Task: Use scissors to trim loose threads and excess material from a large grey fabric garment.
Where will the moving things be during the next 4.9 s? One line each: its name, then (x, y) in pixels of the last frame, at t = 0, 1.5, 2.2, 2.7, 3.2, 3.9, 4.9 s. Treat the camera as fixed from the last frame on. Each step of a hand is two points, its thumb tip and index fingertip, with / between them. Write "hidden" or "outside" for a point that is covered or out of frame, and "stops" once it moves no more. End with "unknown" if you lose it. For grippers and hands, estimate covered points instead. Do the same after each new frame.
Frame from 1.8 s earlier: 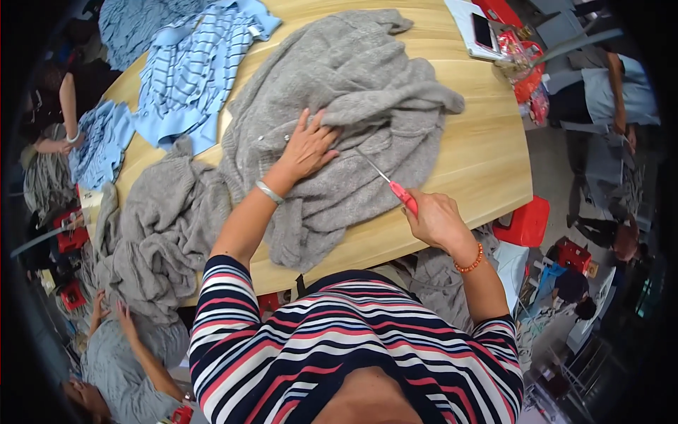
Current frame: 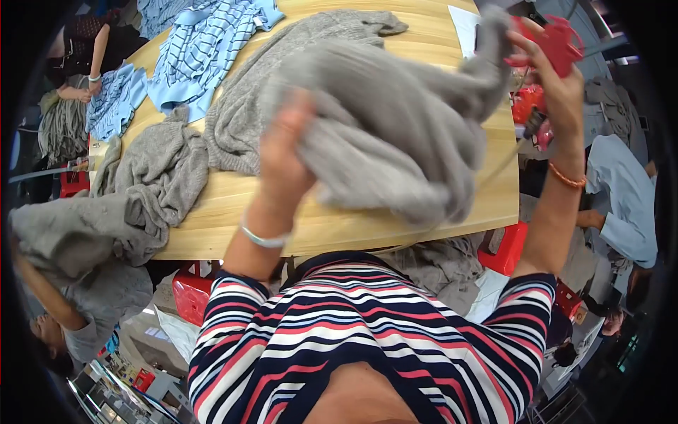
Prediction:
red-handled air blow gun with metal nozzle: (553, 45) (392, 217) (378, 210) (369, 203) (372, 196) (347, 161) (255, 73)
grey knit cardigan: (381, 132) (373, 156) (365, 156) (365, 154) (351, 150) (325, 168) (208, 217)
left hand: (295, 122)/(317, 102) (340, 204)/(346, 183) (313, 199)/(311, 175) (316, 202)/(317, 180) (301, 180)/(289, 153) (250, 186)/(244, 175) (138, 225)/(129, 212)
right hand: (530, 46)/(522, 29) (407, 227)/(398, 215) (392, 217)/(380, 204) (381, 214)/(376, 205) (377, 206)/(369, 192) (353, 177)/(343, 159) (263, 95)/(254, 64)

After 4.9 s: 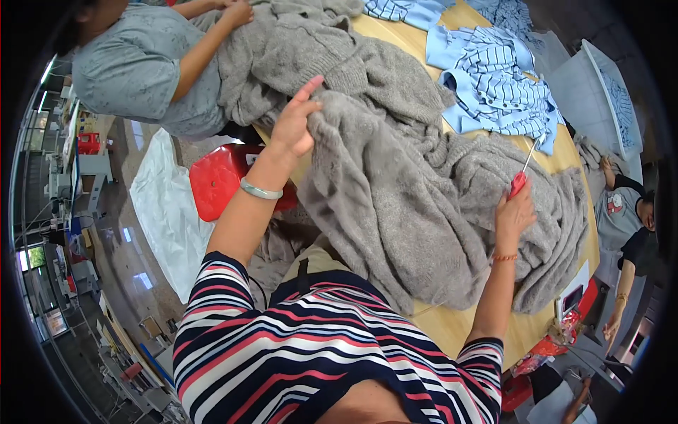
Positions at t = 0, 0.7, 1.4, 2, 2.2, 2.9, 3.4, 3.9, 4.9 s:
red-handled air blow gun with metal nozzle: (519, 181) (482, 191) stops
grey knit cardigan: (387, 207) (301, 117) (277, 85) (285, 83) (289, 85) (284, 88) (276, 80) (279, 85) (304, 130)
left hand: (319, 107)/(322, 82) (262, 32)/(249, 24) (258, 53)/(266, 50) (257, 48)/(264, 45) (258, 50)/(264, 47) (266, 51)/(270, 49) (252, 39)/(259, 35) (253, 46)/(258, 43) (290, 87)/(289, 74)
right hand: (500, 192)/(525, 176) (301, 55)/(301, 62) (268, 45)/(268, 49) (266, 45)/(267, 51) (269, 46)/(269, 51) (274, 47)/(277, 50) (265, 34)/(263, 39) (263, 35)/(259, 40) (299, 72)/(297, 72)

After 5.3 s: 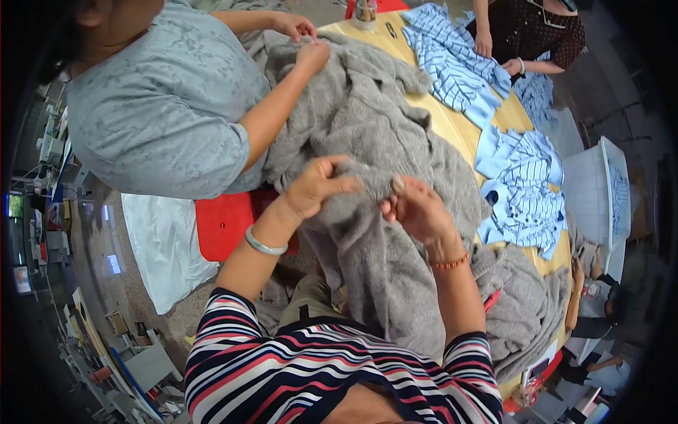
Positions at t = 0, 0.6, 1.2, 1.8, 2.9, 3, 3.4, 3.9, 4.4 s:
red-handled air blow gun with metal nozzle: (493, 299) (493, 299) (493, 299) (493, 299) (493, 299) (493, 299) (488, 329) (463, 367) (449, 384)
grey knit cardigan: (381, 260) (372, 243) (371, 240) (374, 241) (386, 267) (396, 275) (397, 280) (397, 278) (402, 274)
left hand: (358, 188)/(364, 176) (340, 154)/(346, 146) (345, 154)/(349, 152) (340, 151)/(350, 145) (377, 254)/(385, 218) (387, 270)/(399, 235) (408, 306)/(432, 281) (411, 286)/(429, 268) (414, 269)/(430, 257)
right hand: (401, 181)/(391, 189) (390, 163)/(380, 168) (401, 173)/(398, 181) (396, 170)/(394, 180) (455, 317)/(469, 313) (462, 313)/(477, 311) (464, 333)/(474, 332) (443, 367)/(443, 366) (430, 384)/(433, 381)

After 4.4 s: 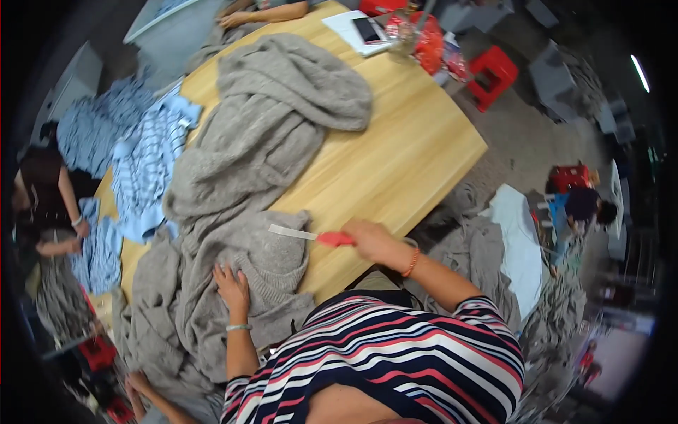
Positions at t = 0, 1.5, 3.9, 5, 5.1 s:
red-handled air blow gun with metal nozzle: (329, 238) (369, 123) (362, 133) (349, 152) (348, 151)
grey knit cardigan: (265, 127) (247, 137) (250, 147) (242, 157) (237, 160)
left hand: (239, 277)/(224, 265) (244, 169)/(215, 156) (292, 163)/(286, 142) (290, 178)/(284, 160) (286, 171)/(278, 158)
right hand: (353, 241)/(349, 235) (381, 139)/(376, 135) (382, 154)/(375, 145) (368, 169)/(366, 162) (368, 172)/(366, 164)

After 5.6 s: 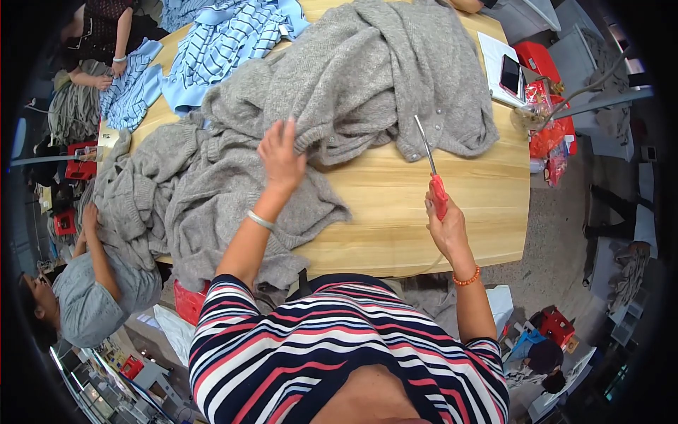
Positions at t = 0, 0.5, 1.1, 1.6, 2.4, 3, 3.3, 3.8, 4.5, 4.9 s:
red-handled air blow gun with metal nozzle: (438, 188) (414, 168) (612, 184) (441, 143) (481, 206) (421, 213) (458, 220) (433, 214) (455, 213) (450, 175)
grey knit cardigan: (312, 95) (368, 159) (569, 262) (354, 215) (346, 221) (330, 228) (336, 227) (324, 221) (309, 225) (301, 233)
left hand: (297, 144)/(297, 123) (314, 171)/(348, 135) unknown
right hand: (429, 202)/(430, 200) (384, 194)/(399, 166) (584, 194)/(591, 178) (433, 175)/(441, 164) (479, 222)/(485, 215) (436, 224)/(438, 217) (467, 232)/(469, 229) (445, 227)/(449, 222) (460, 227)/(460, 219) (448, 193)/(445, 178)

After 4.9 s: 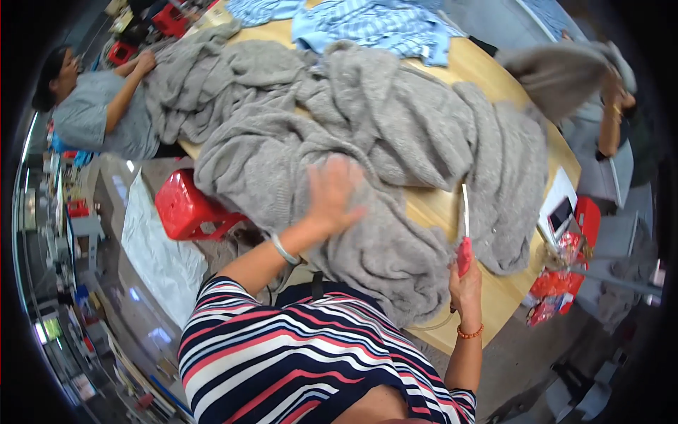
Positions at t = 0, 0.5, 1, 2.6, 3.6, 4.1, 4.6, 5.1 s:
red-handled air blow gun with metal nozzle: (465, 250) (371, 213) (306, 185) (502, 214) (485, 292) (460, 287) (454, 290) (432, 313)
grey knit cardigan: (318, 207) (313, 189) (281, 159) (270, 105) stops
grey knit cardigan: (392, 119) (392, 119) (392, 119) (418, 154) (407, 194) (412, 202) (404, 212) (406, 208)
left hand: (359, 208)/(354, 169) (346, 216)/(327, 199) (258, 187)/(253, 162) outside (306, 214)/(313, 208) (373, 243)/(383, 225) (392, 291)/(410, 280) (397, 285)/(416, 271)
right hand: (454, 262)/(460, 250) (364, 230)/(368, 223) (300, 206)/(291, 186) (484, 223)/(493, 220) (472, 300)/(485, 282) (454, 296)/(463, 278) (449, 301)/(456, 285) (434, 323)/(435, 307)

